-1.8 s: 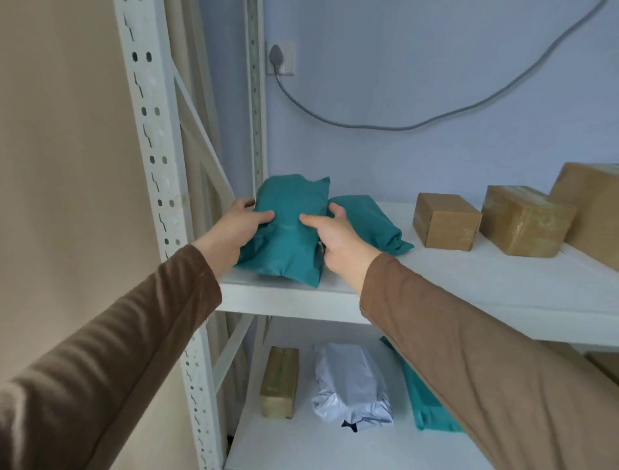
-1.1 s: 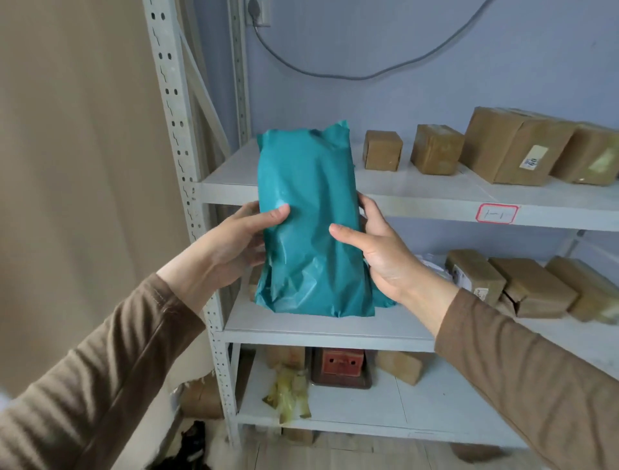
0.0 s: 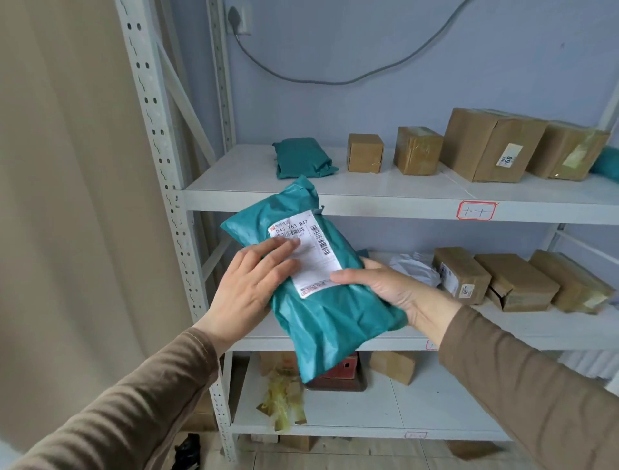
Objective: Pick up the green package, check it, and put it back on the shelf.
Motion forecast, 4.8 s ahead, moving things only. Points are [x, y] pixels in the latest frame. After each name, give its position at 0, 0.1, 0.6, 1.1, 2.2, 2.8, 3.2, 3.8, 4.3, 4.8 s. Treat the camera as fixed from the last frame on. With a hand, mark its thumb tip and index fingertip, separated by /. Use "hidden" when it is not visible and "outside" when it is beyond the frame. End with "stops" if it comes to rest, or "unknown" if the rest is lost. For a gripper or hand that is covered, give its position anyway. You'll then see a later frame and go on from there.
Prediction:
green plastic mailer package: [311, 276] [317, 259] [297, 212] [246, 143] [238, 157] stops
green plastic mailer package: [303, 157] [303, 157] [303, 157] [303, 157] [299, 155] [308, 151] [340, 189] [399, 270] [387, 273] [386, 221]
left hand: [285, 277]/[293, 252] [272, 275]/[285, 237] [297, 232]/[271, 215] [246, 144]/[222, 146] [292, 141]/[284, 144] [296, 149]/[276, 137] [323, 183]/[324, 182] [354, 287]/[363, 251] [347, 289]/[356, 231] [374, 262]/[356, 236]
right hand: [328, 283]/[320, 272] [325, 276]/[326, 251] [307, 214]/[304, 212] [256, 157]/[276, 142] [312, 145]/[325, 141] [323, 154]/[336, 138] [370, 201]/[374, 160] [432, 259]/[412, 250] [409, 280]/[406, 257] [404, 232]/[407, 219]

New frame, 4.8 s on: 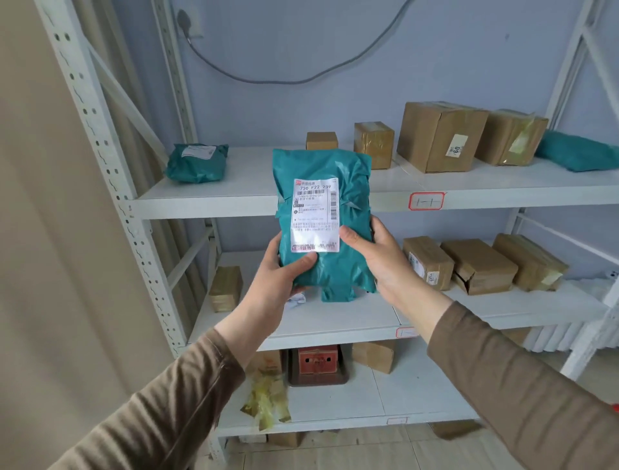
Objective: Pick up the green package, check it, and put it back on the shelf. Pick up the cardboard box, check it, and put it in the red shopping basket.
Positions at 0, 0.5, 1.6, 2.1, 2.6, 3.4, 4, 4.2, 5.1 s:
green plastic mailer package: [323, 218] [276, 141] [264, 159] stops
small plain cardboard box: [322, 142] [322, 142] [322, 142] [323, 150] [339, 129] [444, 224] [448, 237] [445, 239] [460, 278]
left hand: [314, 259]/[299, 234] [269, 159]/[251, 158] [300, 136]/[286, 123] [319, 132]/[310, 139] [336, 130]/[325, 133] [448, 233]/[448, 224] [438, 256]/[456, 206] [428, 258]/[451, 214] [476, 273]/[490, 248]
right hand: [339, 228]/[346, 215] [294, 163]/[308, 146] [343, 156]/[347, 148] [339, 136]/[341, 147] [356, 125]/[357, 135] [486, 231]/[484, 198] [508, 213]/[454, 230] [480, 226]/[449, 232] [489, 280]/[468, 237]

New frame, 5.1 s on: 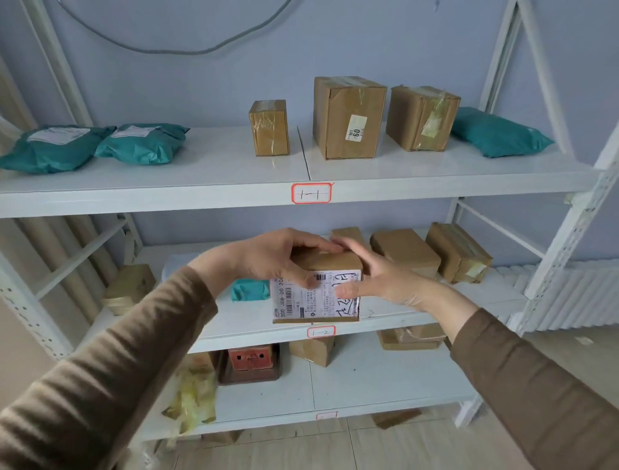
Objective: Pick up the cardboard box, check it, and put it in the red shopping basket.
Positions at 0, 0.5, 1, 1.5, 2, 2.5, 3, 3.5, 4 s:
small plain cardboard box: [315, 287] [413, 260] [498, 290] outside outside outside outside [599, 424] [555, 432]
left hand: [318, 285]/[341, 252] [412, 274]/[382, 250] [485, 291]/[473, 275] outside/[605, 328] outside outside outside [598, 442]/[586, 442] [550, 445]/[543, 445]
right hand: [334, 291]/[329, 238] [416, 282]/[413, 277] [509, 303]/[516, 295] outside outside outside outside [609, 435]/[602, 437] [561, 443]/[556, 442]

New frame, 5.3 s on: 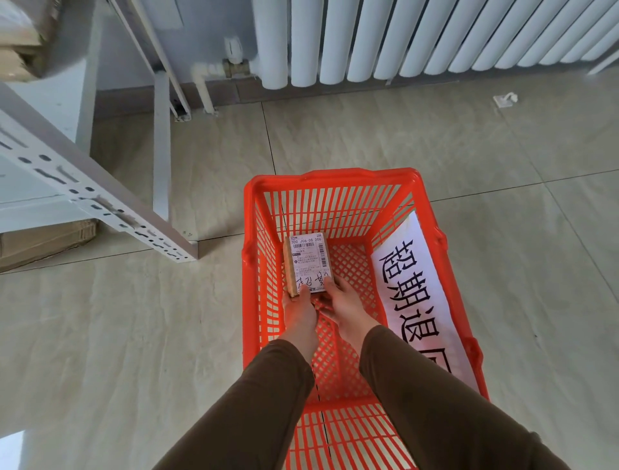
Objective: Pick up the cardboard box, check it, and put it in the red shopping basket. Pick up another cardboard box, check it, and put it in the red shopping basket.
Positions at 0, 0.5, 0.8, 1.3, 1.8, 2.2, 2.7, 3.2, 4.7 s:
left hand: [306, 285]/[292, 287] [295, 283]/[295, 295] [297, 281]/[305, 293] unknown

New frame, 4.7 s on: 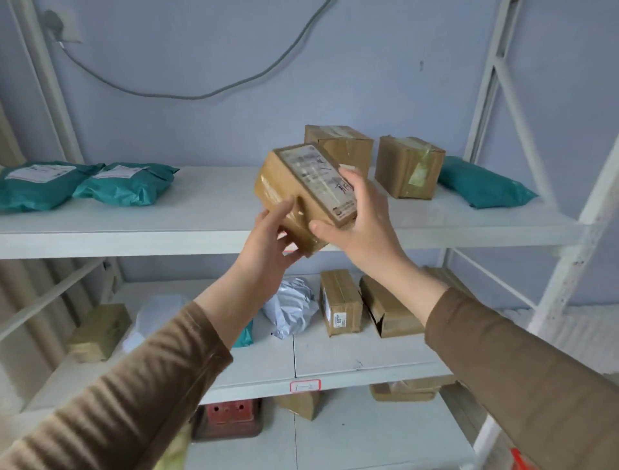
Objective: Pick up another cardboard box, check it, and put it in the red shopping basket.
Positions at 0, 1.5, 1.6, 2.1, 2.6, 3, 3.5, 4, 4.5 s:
small taped cardboard box: [306, 197] [343, 240] [348, 243] [416, 269] [515, 330] outside outside outside outside
left hand: [296, 201]/[297, 205] [325, 248]/[324, 228] [340, 260]/[327, 229] [415, 290]/[392, 262] [513, 343]/[486, 327] outside/[617, 420] outside outside outside
right hand: [310, 226]/[337, 173] [360, 263]/[365, 239] [363, 263]/[367, 246] [445, 282]/[430, 274] [547, 341]/[539, 345] outside outside outside outside

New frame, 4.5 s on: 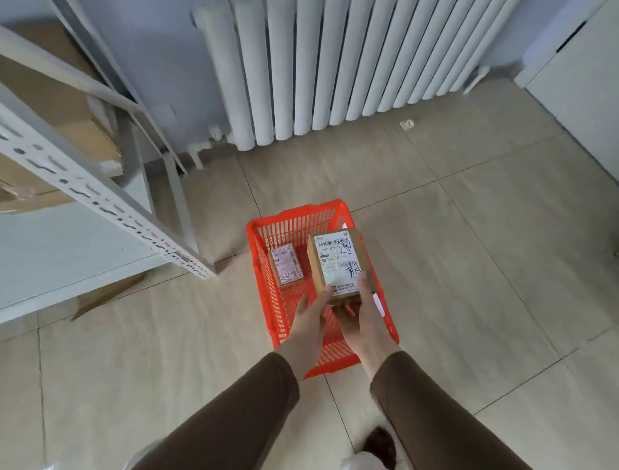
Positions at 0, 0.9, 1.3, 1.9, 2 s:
small taped cardboard box: [340, 266] [318, 259] [316, 258] [315, 254] hidden
left hand: [337, 292]/[323, 287] [319, 274]/[324, 276] [316, 273]/[321, 274] [276, 261]/[284, 266] [258, 246]/[266, 250]
right hand: [357, 277]/[342, 281] [327, 264]/[326, 270] [323, 265]/[320, 270] [306, 250]/[297, 258] [283, 230]/[280, 240]

